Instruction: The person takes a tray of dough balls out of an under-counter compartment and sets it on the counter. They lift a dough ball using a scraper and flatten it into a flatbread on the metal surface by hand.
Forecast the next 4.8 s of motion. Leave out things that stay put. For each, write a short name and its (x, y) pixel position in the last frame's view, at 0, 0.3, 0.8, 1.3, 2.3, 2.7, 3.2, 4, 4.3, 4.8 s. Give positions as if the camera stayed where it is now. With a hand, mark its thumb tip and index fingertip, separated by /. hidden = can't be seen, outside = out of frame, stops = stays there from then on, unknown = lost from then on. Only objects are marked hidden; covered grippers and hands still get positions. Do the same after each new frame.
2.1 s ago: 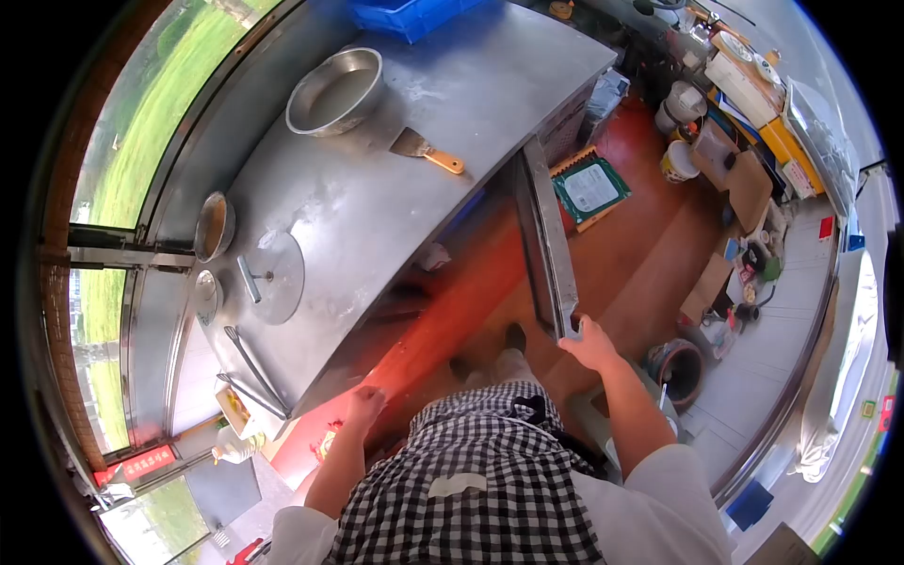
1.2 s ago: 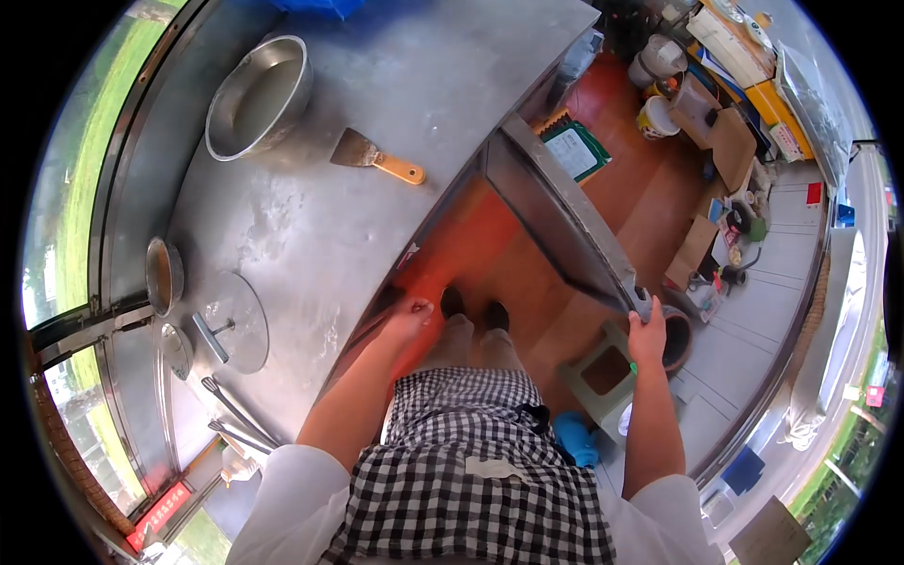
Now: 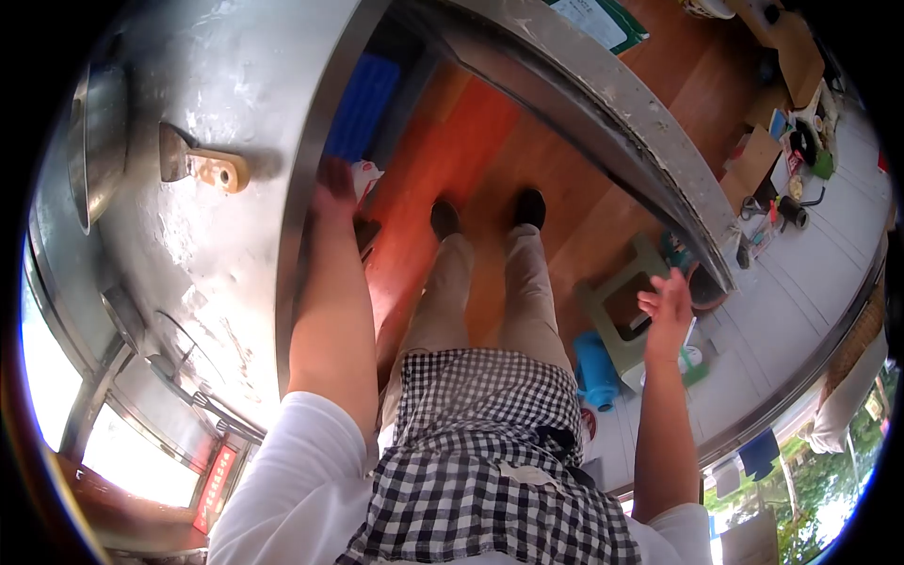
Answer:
blue tray of long dough logs: (356, 106) (356, 106) (348, 112) (363, 142) (451, 171) (471, 186) (477, 186) (429, 161) (383, 130) hidden
blue tray with a few dough balls: hidden hidden hidden hidden hidden (313, 101) (308, 113) (305, 168) (326, 172) (363, 179)
left hand: (299, 171)/(321, 161) (299, 168)/(315, 153) (298, 152)/(313, 144) (370, 205)/(376, 196) (332, 179)/(342, 171) (325, 163)/(339, 155) (295, 161)/(304, 154) (281, 211)/(286, 196) (273, 226)/(277, 208) (297, 265)/(300, 247)
right hand: (666, 283)/(673, 269) (548, 245)/(551, 236) (483, 223)/(485, 219) (414, 161)/(432, 154) (531, 241)/(534, 223) (538, 267)/(546, 248) (535, 265)/(544, 247) (495, 214)/(496, 201) (409, 138)/(417, 134) (401, 136)/(400, 139)

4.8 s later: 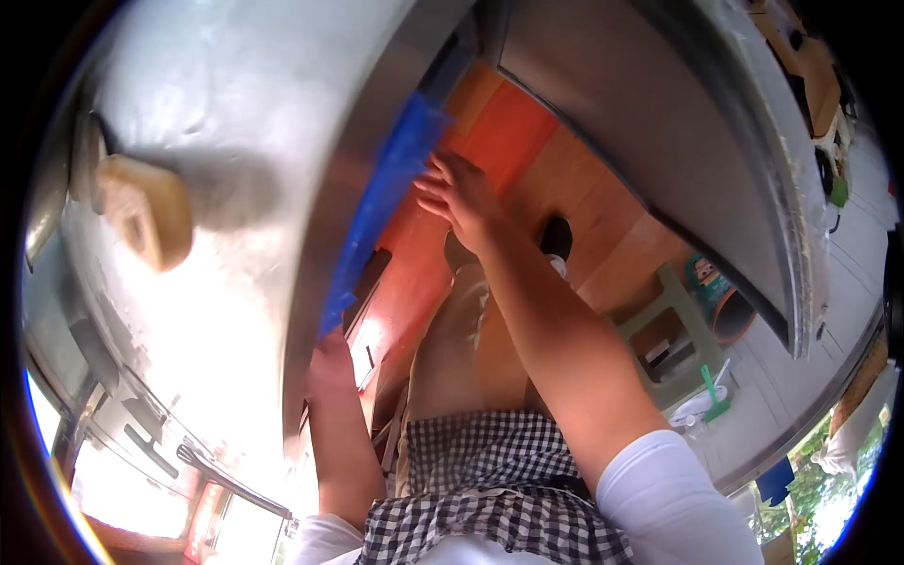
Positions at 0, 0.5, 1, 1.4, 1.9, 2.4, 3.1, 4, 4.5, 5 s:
blue tray with a few dough balls: (379, 205) (457, 350) (537, 440) (600, 514) (764, 472) hidden hidden hidden hidden hidden
left hand: (292, 317)/(294, 292) (383, 496)/(386, 481) (422, 540)/(426, 531) outside/(413, 564) outside unknown
right hand: (436, 149)/(430, 153) (591, 365)/(552, 342) (629, 526)/(632, 482) outside/(645, 564) outside/(776, 561) unknown

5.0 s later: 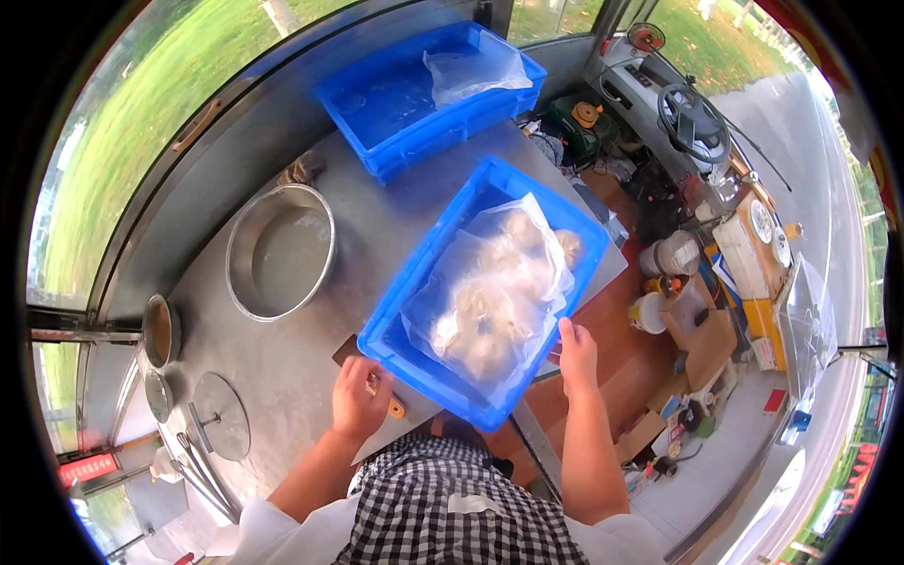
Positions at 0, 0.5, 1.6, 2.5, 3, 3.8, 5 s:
blue tray with a few dough balls: (487, 290) (484, 276) (486, 275) (485, 264) (492, 267) (487, 270) (493, 172)
left hand: (388, 382)/(381, 370) (396, 339)/(395, 341) (414, 357)/(407, 348) (457, 352)/(455, 324) (465, 348)/(464, 324) (418, 343)/(411, 320) (352, 377)/(335, 360)
right hand: (561, 322)/(555, 328) (540, 315)/(542, 320) (538, 312)/(556, 309) (569, 236)/(578, 223) (562, 253)/(570, 246) (585, 249)/(603, 232) (560, 216)/(559, 214)

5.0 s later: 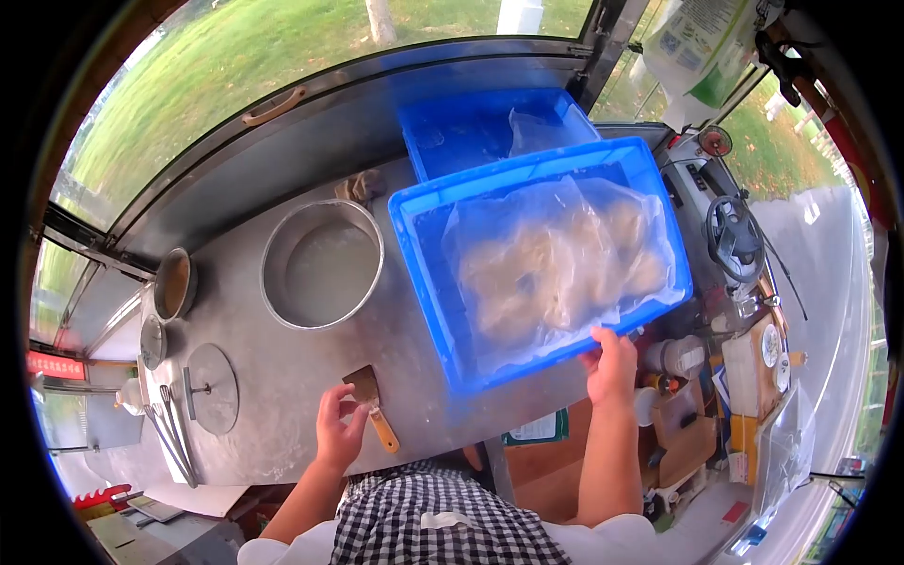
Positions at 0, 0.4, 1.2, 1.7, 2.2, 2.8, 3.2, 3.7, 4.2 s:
blue tray of long dough logs: hidden hidden hidden hidden hidden (423, 425) (423, 425) (423, 425) (421, 405)
blue tray with a few dough balls: (548, 261) (518, 154) (514, 131) (514, 131) (514, 131) hidden hidden hidden hidden
left hand: (362, 409)/(351, 389) (335, 425)/(322, 409) (331, 441)/(320, 423) (343, 435)/(339, 415) (347, 498)/(348, 484) (385, 487)/(384, 477) (392, 417)/(391, 419) (372, 375)/(388, 380) (381, 383)/(391, 379)
right hand: (598, 327)/(596, 323) (557, 186)/(556, 192) (570, 258)/(567, 261) (599, 444)/(597, 441) (515, 520)/(513, 517) (430, 533)/(430, 533) (420, 511)/(420, 510) (404, 479)/(405, 480) (409, 453)/(409, 453)

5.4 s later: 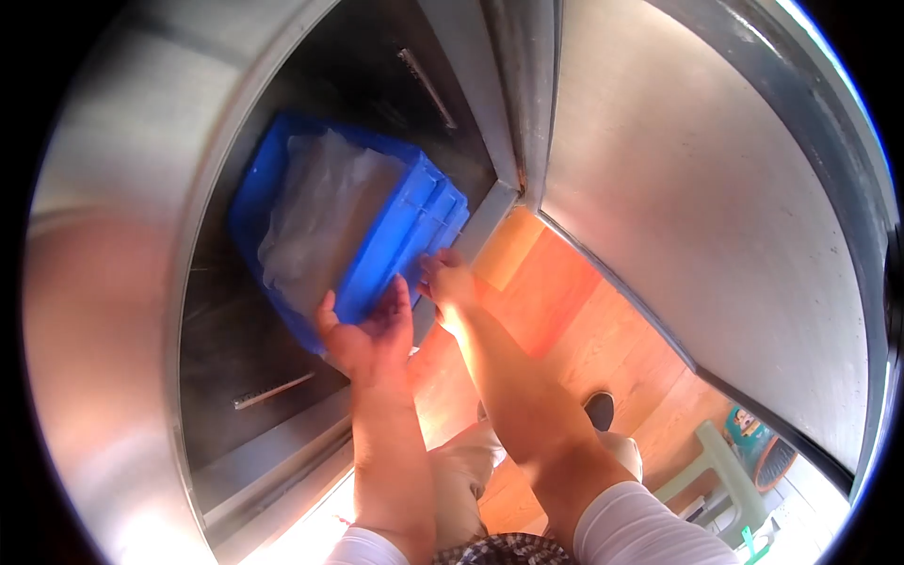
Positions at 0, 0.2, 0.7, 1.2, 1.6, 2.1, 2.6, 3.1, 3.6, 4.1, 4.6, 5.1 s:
blue tray of long dough logs: (332, 226) (359, 242) (412, 280) (414, 276) (412, 273) (415, 279) (404, 265) (396, 254) (393, 260) (353, 215) (368, 213) (364, 207)
blue tray full of dough balls: (441, 237) (468, 247) hidden hidden hidden hidden (484, 332) (484, 332) (500, 340) (481, 325) (499, 338) (536, 366)
left hand: (325, 288)/(357, 270) (363, 313)/(394, 290) (439, 374)/(475, 351) (395, 430)/(443, 410) (349, 334)/(377, 320) (361, 347)/(366, 335) (333, 319)/(332, 306) (316, 313)/(334, 297) (385, 352)/(404, 333) (328, 304)/(349, 291) (317, 304)/(344, 280) (348, 295)/(375, 299)
right hand: (422, 256)/(427, 254) (454, 274)/(458, 270) (516, 319)/(514, 316) (557, 283)/(537, 287) (569, 253)/(559, 254) (531, 266)/(530, 246) (493, 243)/(503, 226) (536, 295)/(558, 292) (514, 322)/(516, 331) (541, 354)/(541, 352) (572, 386)/(575, 372) (615, 445)/(613, 430)

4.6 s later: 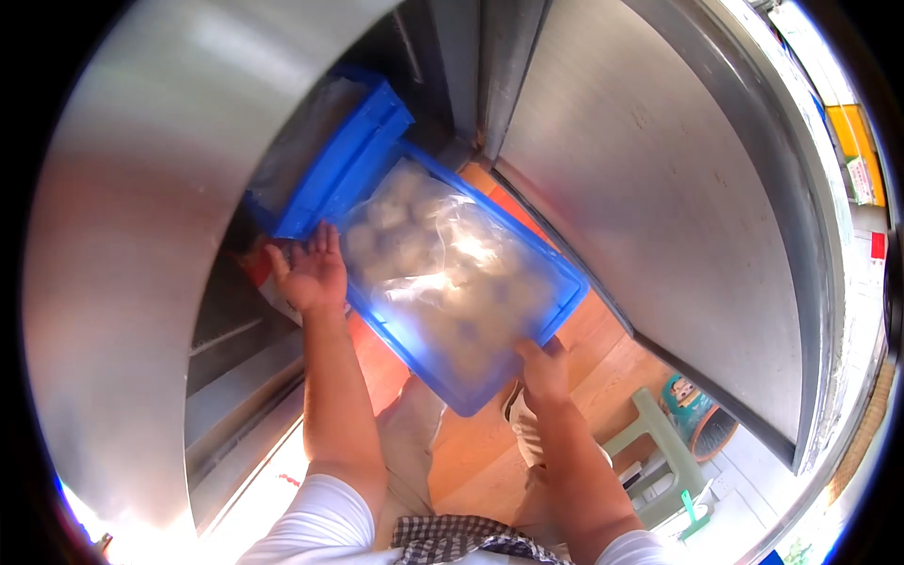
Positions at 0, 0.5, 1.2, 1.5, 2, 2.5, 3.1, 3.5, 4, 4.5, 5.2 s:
blue tray full of dough balls: (449, 280) (486, 309) (582, 542) hidden hidden hidden hidden hidden hidden hidden hidden
left hand: (263, 244)/(292, 221) (295, 236)/(320, 242) (369, 479)/(351, 452) outside unknown
right hand: (516, 336)/(519, 323) (559, 397)/(556, 383) outside/(666, 542) unknown

